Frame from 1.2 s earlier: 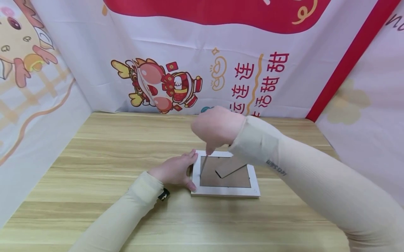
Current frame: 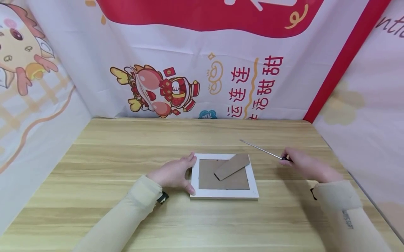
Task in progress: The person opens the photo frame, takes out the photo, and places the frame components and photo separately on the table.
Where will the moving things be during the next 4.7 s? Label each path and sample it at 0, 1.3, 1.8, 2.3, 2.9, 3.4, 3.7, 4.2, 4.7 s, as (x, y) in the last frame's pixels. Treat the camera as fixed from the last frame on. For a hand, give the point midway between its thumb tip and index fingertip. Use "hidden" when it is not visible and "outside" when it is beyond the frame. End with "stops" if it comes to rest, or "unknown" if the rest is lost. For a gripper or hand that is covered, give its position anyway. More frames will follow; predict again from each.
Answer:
black and yellow screwdriver: (275, 156) (286, 165) (306, 179) stops
left hand: (194, 174) (194, 173) (193, 169) (190, 164) (190, 176) (198, 179) (204, 187) (201, 199) (198, 200)
right hand: (277, 161) (267, 171) (252, 190) (253, 196) (251, 177) (252, 157) (243, 149) (229, 154) (230, 153)

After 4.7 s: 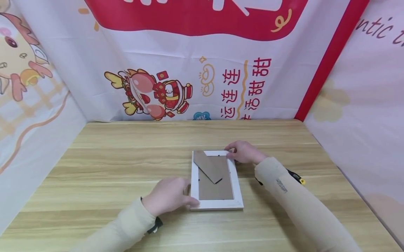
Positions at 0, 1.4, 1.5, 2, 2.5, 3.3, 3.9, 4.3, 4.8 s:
black and yellow screwdriver: (293, 175) (276, 165) (276, 165) (276, 165) (272, 150) (244, 170) (241, 172) (237, 172) (221, 164)
left hand: (192, 199) (193, 179) stops
right hand: (223, 152) (275, 169) (276, 170) (281, 171) (271, 155) (247, 172) (243, 175) (237, 177) (227, 167)

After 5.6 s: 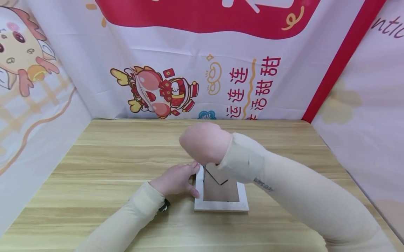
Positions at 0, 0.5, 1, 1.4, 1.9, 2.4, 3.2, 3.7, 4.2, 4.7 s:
black and yellow screwdriver: (204, 169) (200, 166) (233, 162) (242, 169) (224, 162) (211, 158) (199, 160) (194, 160) (204, 157) (229, 137)
right hand: (195, 156) (181, 151) (237, 165) (243, 170) (229, 161) (210, 155) (185, 155) (177, 155) (195, 150) (233, 138)

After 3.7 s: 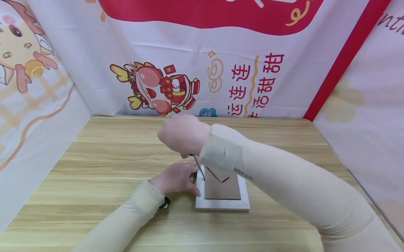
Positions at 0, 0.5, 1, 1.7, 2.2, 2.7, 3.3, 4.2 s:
black and yellow screwdriver: (195, 159) (206, 156) (232, 136) (272, 135) (288, 140) (289, 146) (291, 149) (291, 149)
right hand: (178, 153) (196, 149) (235, 136) (277, 140) (292, 148) (293, 156) (292, 156) (242, 166)

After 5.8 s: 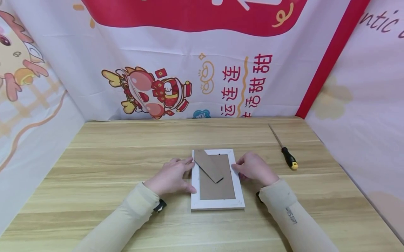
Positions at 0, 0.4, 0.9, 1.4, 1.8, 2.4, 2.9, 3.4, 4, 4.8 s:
white photo frame: (217, 178) (216, 179) (213, 167) (209, 165) (206, 155) (205, 153) (206, 159) (204, 155) (207, 159) (210, 169)
brown backing board with stand: (216, 177) (216, 177) (213, 166) (209, 164) (207, 157) (197, 182) hidden hidden hidden (213, 150)
photo of a potted plant: hidden hidden hidden hidden hidden (206, 150) (205, 157) (204, 155) (206, 158) (208, 171)
left hand: (193, 176) (194, 175) (192, 157) (191, 153) (189, 150) (184, 141) (189, 150) (188, 151) (191, 157) (195, 168)
right hand: (230, 169) (230, 170) (224, 159) (218, 155) (218, 153) (221, 158) (218, 159) (225, 140) (221, 148) (220, 156)

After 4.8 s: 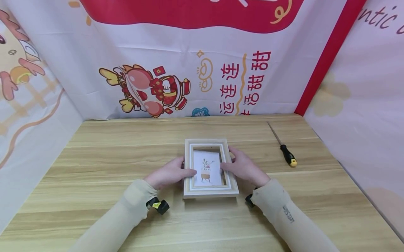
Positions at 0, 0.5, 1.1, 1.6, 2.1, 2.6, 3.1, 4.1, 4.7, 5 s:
white photo frame: (209, 167) (208, 166) (216, 157) (247, 133) (249, 129) (249, 133) stops
brown backing board with stand: (211, 148) (181, 189) (181, 189) (181, 189) (181, 189) (181, 189) (181, 189) hidden hidden hidden
left hand: (194, 166) (191, 166) (195, 156) (190, 158) (188, 156) (187, 156) (186, 157) (205, 170) (210, 173) (211, 174)
right hand: (219, 154) (218, 153) (227, 139) (256, 120) (258, 121) (258, 123) (262, 131) (246, 138) (236, 147) (239, 146)

